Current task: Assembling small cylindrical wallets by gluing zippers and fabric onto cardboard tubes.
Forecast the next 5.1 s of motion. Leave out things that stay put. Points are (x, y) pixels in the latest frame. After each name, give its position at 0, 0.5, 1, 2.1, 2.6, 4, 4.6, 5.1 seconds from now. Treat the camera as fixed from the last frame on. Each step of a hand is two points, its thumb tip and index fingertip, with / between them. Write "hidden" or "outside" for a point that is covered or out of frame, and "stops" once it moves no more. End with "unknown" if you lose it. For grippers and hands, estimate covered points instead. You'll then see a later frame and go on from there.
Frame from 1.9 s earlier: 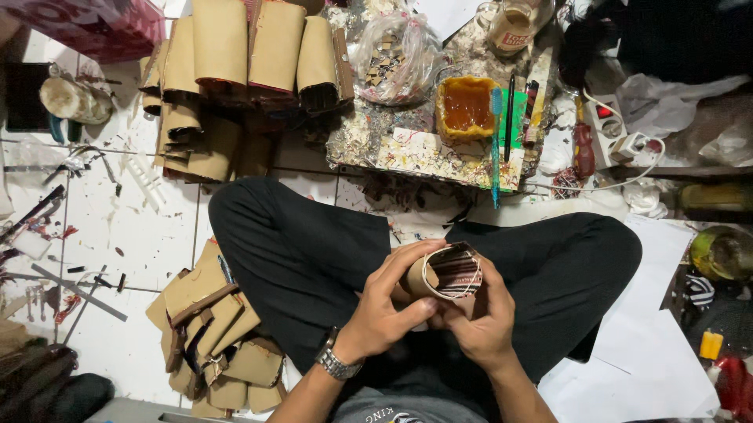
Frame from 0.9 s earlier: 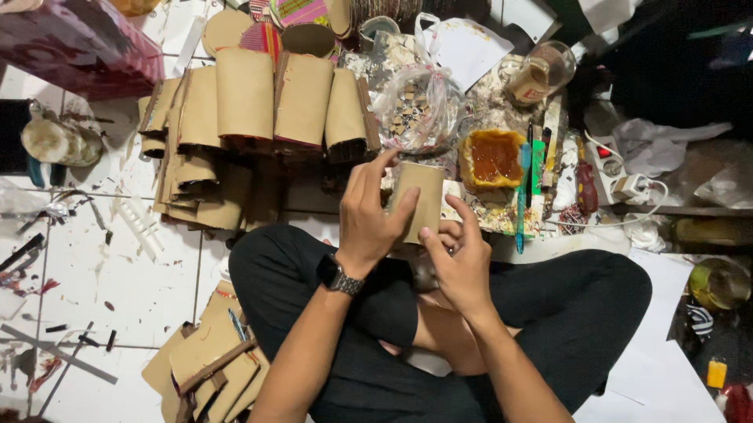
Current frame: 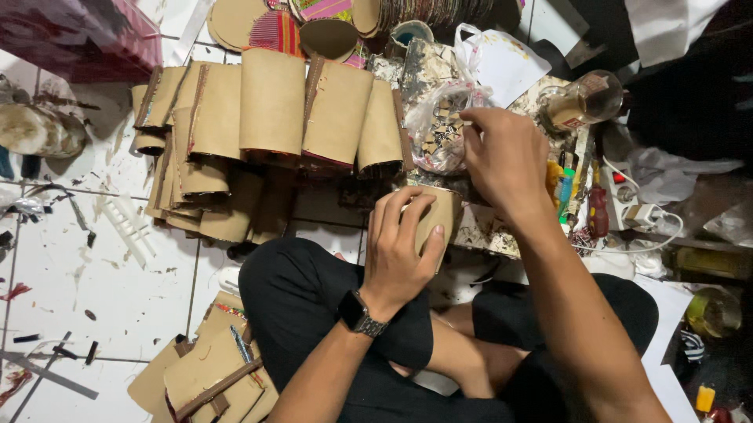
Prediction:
teal toothbrush: (565, 200) (565, 200) (565, 200) (553, 220) (595, 225) (517, 301) (516, 291) (561, 278)
small tan tab: hidden hidden (454, 113) hidden hidden (474, 273) (474, 275) (480, 261)
left hand: (439, 226)/(434, 196) (436, 224)/(434, 204) (431, 228)/(433, 215) (444, 254)/(448, 255) (451, 256)/(453, 255) (463, 262)/(461, 277) (466, 264)/(459, 282) (504, 235)/(486, 247)
right hand: (467, 131)/(460, 120) (444, 121)/(446, 117) (461, 121)/(461, 107) (533, 242)/(558, 234) (609, 252)/(599, 236) (536, 323)/(536, 310) (534, 311)/(537, 300) (574, 309)/(574, 291)

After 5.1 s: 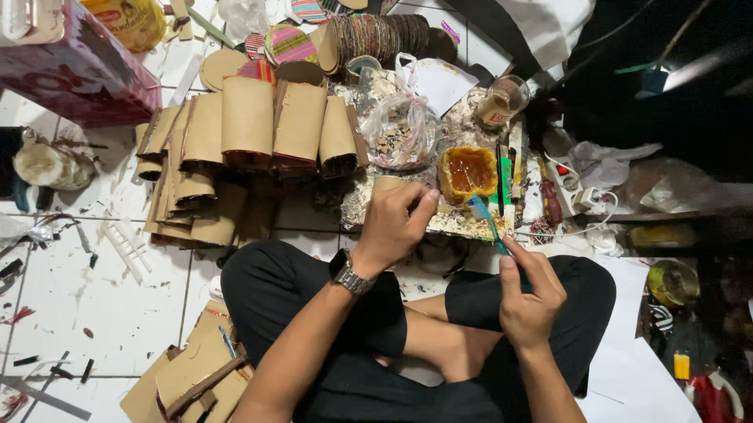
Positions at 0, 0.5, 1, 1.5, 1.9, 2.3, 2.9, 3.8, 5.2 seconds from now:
teal toothbrush: (493, 230) (473, 232) (527, 226) (492, 209) (520, 223) (452, 243) (455, 246) (487, 208) (485, 208)
left hand: (435, 194)/(426, 209) (421, 195)/(414, 216) (409, 198)/(404, 224) (404, 204)/(399, 228) (400, 204)/(393, 229) (408, 209)/(402, 232) (406, 207)/(404, 227) (394, 200)/(399, 218) (415, 215)/(420, 227)
right hand: (508, 257)/(507, 241) (488, 256)/(487, 240) (532, 252)/(533, 236) (496, 231)/(500, 214) (521, 252)/(524, 237) (470, 260)/(467, 247) (472, 263)/(470, 250) (492, 231)/(494, 215) (424, 237)/(427, 219)

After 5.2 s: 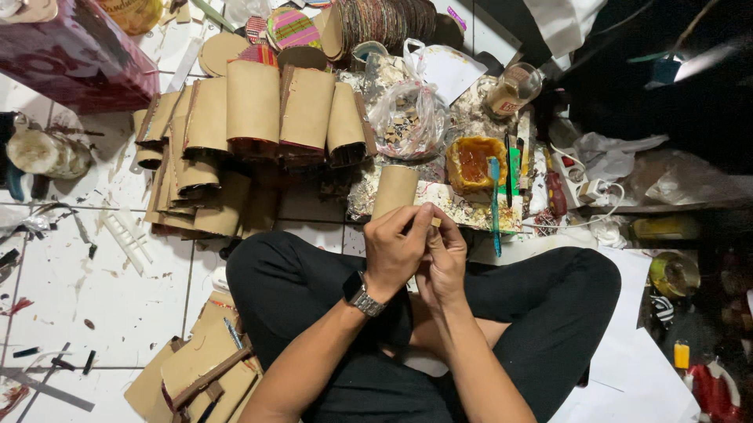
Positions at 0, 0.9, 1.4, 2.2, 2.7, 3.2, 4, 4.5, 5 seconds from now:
tan tube wallet with dark striped lining: (394, 193) (398, 199) (442, 209) (447, 220) (451, 225) (448, 228) (448, 230) (452, 232) (461, 233)
small tan tab: (435, 222) (454, 213) (469, 217) (478, 233) (473, 240) (464, 220) hidden hidden hidden
left hand: (427, 205)/(432, 218) (399, 183)/(369, 158) (449, 232)/(428, 200) (448, 240)/(444, 191) (445, 227)/(449, 196) (433, 221)/(439, 215) (429, 227)/(439, 224) (430, 228)/(440, 230) (436, 228)/(449, 222)
right hand: (432, 227)/(434, 210) (462, 215)/(463, 209) (488, 228)/(488, 214) (501, 238)/(499, 225) (490, 244)/(492, 235) (463, 229)/(465, 222) (452, 225)/(452, 223) (452, 223)/(454, 226) (455, 220)/(490, 221)

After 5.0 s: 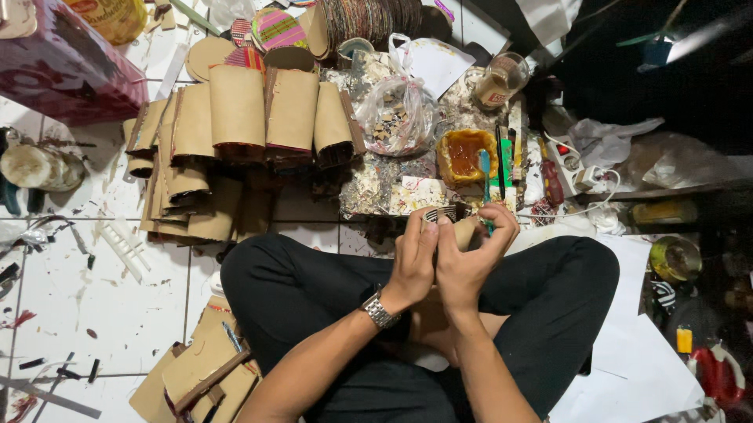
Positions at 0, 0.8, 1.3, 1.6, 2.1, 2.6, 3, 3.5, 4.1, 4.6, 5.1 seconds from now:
tan tube wallet with dark striped lining: (451, 229) (449, 231) (450, 232) (451, 232) (445, 238) (444, 237) (447, 237) (441, 240) (435, 223) (402, 173) (256, 98)
left hand: (426, 225)/(440, 219) (427, 224)/(444, 215) (428, 225)/(445, 211) (430, 226)/(444, 210) (425, 225)/(443, 210) (425, 223)/(446, 208) (425, 226)/(444, 210) (417, 222)/(437, 206) (405, 224)/(419, 181) (384, 192)/(375, 169) (296, 131)/(259, 101)
right hand: (445, 216)/(480, 216) (445, 215)/(485, 194) (443, 215)/(480, 194) (442, 215)/(483, 195) (448, 218)/(477, 193) (444, 220)/(477, 193) (440, 218)/(476, 193) (453, 222)/(472, 194) (426, 253)/(449, 220) (421, 235)/(439, 195) (380, 310)/(384, 278)

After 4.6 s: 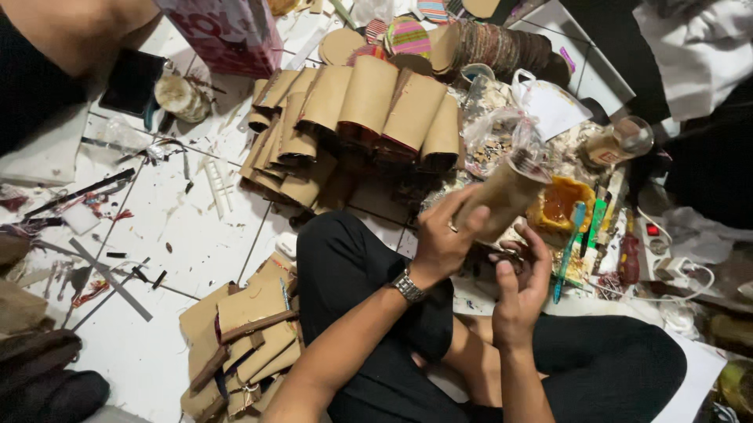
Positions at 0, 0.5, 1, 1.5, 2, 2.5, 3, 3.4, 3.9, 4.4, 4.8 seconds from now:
tan tube wallet with dark striped lining: (504, 197) (389, 92) stops
tan tube wallet with blue striped lining: (252, 310) (252, 310) (252, 310) (252, 310) (264, 282) (462, 292) (478, 304) (483, 308) (471, 241) (472, 219) (467, 212)
left hand: (486, 210)/(482, 186) (417, 131)/(397, 96) (370, 179)/(349, 152) (290, 316)/(270, 284) (242, 299)/(256, 313) (462, 309)/(478, 297) (488, 310)/(500, 303) (529, 335)/(514, 291) (494, 244)/(472, 198) (478, 199)/(475, 172) (470, 200)/(465, 168)
right hand: (503, 261)/(530, 230) (431, 319)/(443, 290) (430, 311)/(433, 296) (432, 312)/(432, 298) (439, 319)/(440, 304) (491, 329)/(496, 295) (508, 343)/(518, 324) (501, 345)/(505, 320) (488, 261)/(514, 240) (508, 198)/(507, 191) (493, 148)/(496, 142)

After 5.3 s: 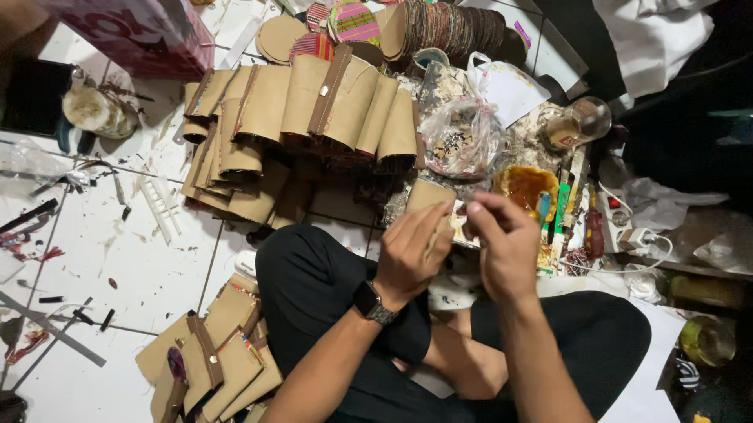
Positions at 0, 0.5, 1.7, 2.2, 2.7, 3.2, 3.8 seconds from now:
teal toothbrush: (542, 214) (542, 214) (670, 271) (555, 260) (568, 213) (586, 225) (629, 314)
small tan tab: (461, 208) (498, 255) hidden (518, 259) (498, 231) (493, 227) (494, 235)
left hand: (453, 228)/(454, 202) (490, 249)/(490, 248) (498, 232)/(494, 234) (514, 255)/(516, 260) (491, 226)/(492, 237) (483, 223)/(481, 233) (485, 232)/(482, 241)
right hand: (473, 207)/(470, 196) (509, 267)/(513, 255) (624, 278)/(630, 267) (522, 263)/(521, 256) (580, 240)/(578, 222) (611, 249)/(607, 227) (639, 345)/(645, 323)

